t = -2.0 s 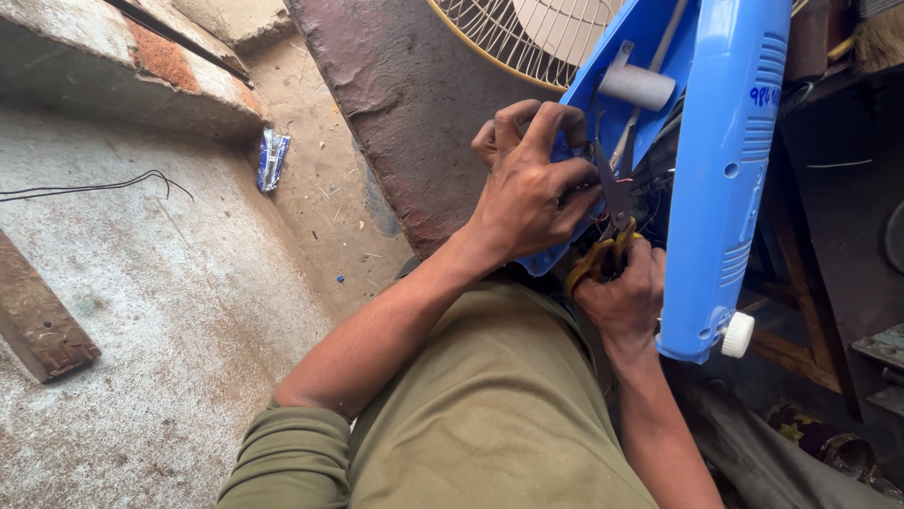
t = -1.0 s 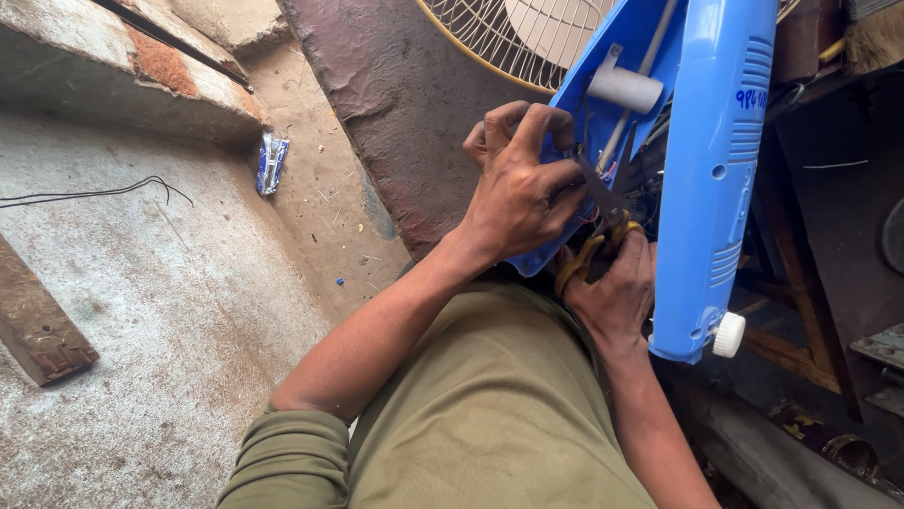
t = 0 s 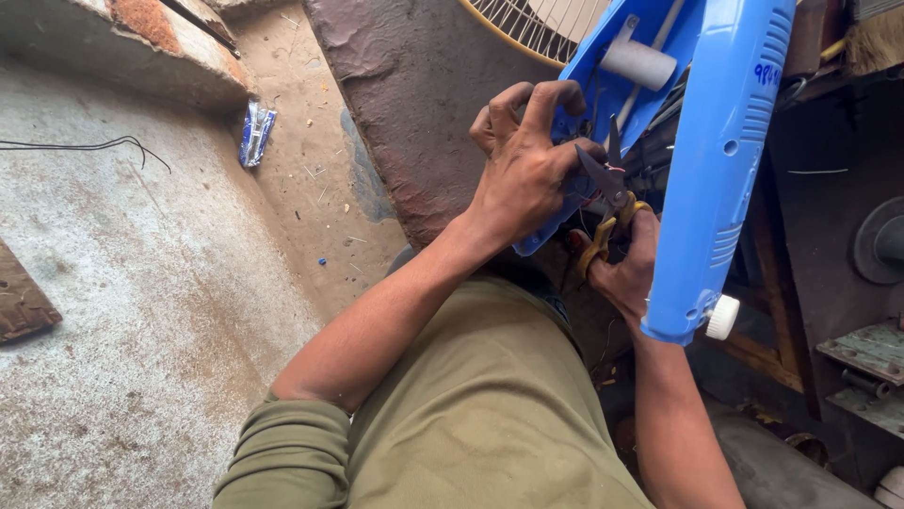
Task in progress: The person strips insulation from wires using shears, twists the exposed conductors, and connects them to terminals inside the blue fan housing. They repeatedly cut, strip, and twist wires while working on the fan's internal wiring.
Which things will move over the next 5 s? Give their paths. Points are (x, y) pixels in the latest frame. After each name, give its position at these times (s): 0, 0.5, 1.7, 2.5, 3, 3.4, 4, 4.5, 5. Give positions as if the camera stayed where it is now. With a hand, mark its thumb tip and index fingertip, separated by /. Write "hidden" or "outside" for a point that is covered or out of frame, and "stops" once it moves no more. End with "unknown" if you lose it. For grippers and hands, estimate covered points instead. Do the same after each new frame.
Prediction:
yellow-handled shears: (614, 206) (606, 219) (598, 239) outside outside stops
left hand: (612, 175)/(596, 162) (605, 174)/(596, 166) (595, 162)/(590, 160) (604, 160)/(602, 145) (600, 170)/(604, 156) (604, 150)/(599, 132) (610, 146)/(600, 125) (615, 149)/(594, 133) (607, 146)/(600, 131)
right hand: (575, 233)/(624, 213) (567, 261)/(595, 229) (599, 271)/(562, 270) (868, 30)/(894, 33) (895, 67)/outside (637, 134)/(639, 125) (629, 128)/(608, 110) (637, 127)/(664, 119) (611, 60)/(577, 33)

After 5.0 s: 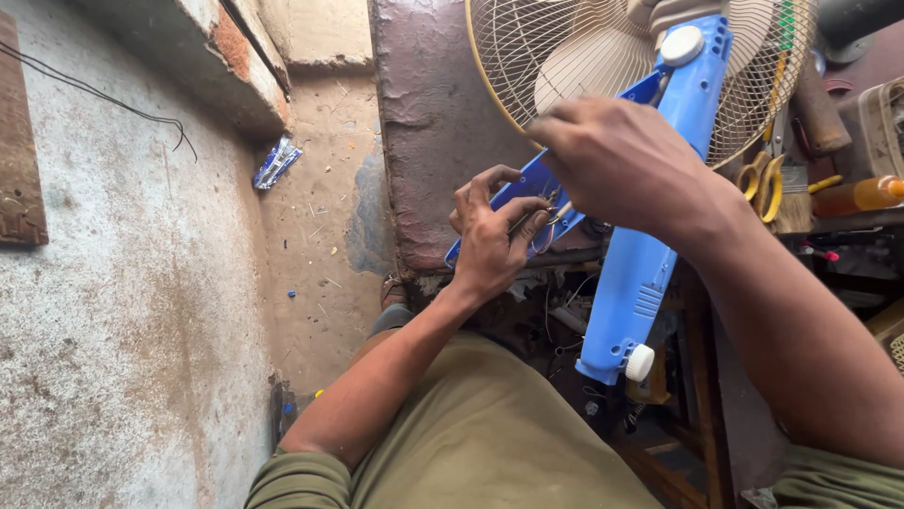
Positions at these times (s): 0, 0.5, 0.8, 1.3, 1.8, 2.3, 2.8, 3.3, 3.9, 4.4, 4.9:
power cord with stripped wire ends: (721, 247) (721, 247) (721, 247) (762, 285) (713, 262) (561, 347) (496, 308) (514, 316) (531, 326) (514, 309) (503, 256)
left hand: (548, 220)/(546, 209) (533, 225)/(533, 209) (497, 197)/(488, 176) (417, 347)/(405, 348) (513, 373)/(505, 362) (553, 333)/(544, 310) (509, 316)/(516, 299) (520, 323)/(517, 311) (531, 325)/(520, 318) (525, 321)/(516, 311) (519, 281)/(516, 271)
right hand: (553, 150)/(534, 127) (852, 240)/(859, 234) (704, 301)/(707, 292) (684, 294)/(689, 285) (649, 229)/(644, 221) (573, 316)/(569, 304) (553, 302)/(550, 292) (534, 319)/(534, 310) (536, 328)/(532, 312) (540, 316)/(543, 309) (570, 279)/(584, 266)

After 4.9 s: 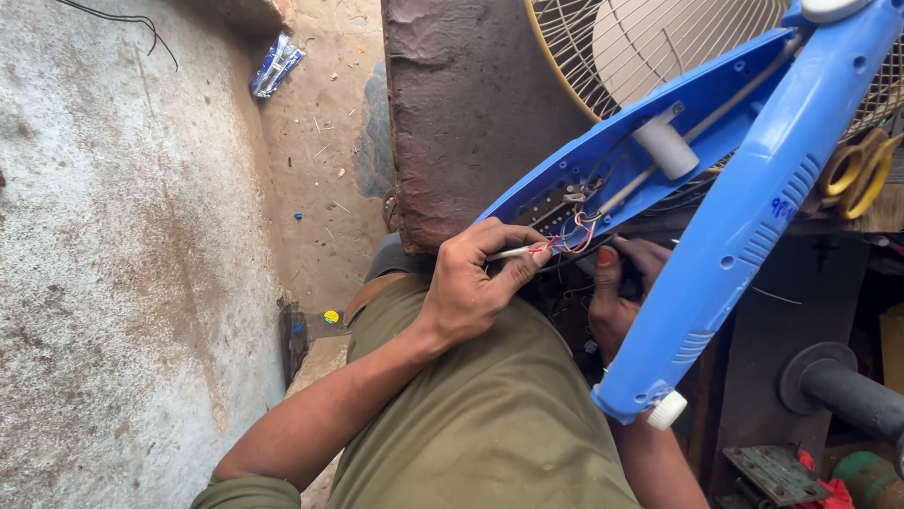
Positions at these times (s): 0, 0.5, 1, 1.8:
power cord with stripped wire ends: (523, 252) (519, 245) (528, 243) (557, 248)
left hand: (541, 256)/(540, 241) (540, 253)/(540, 240) (549, 252)/(549, 232) (547, 248)/(567, 221)
right hand: (604, 255)/(624, 242) (566, 239)/(594, 225) (563, 243)/(576, 229) (567, 252)/(581, 240)

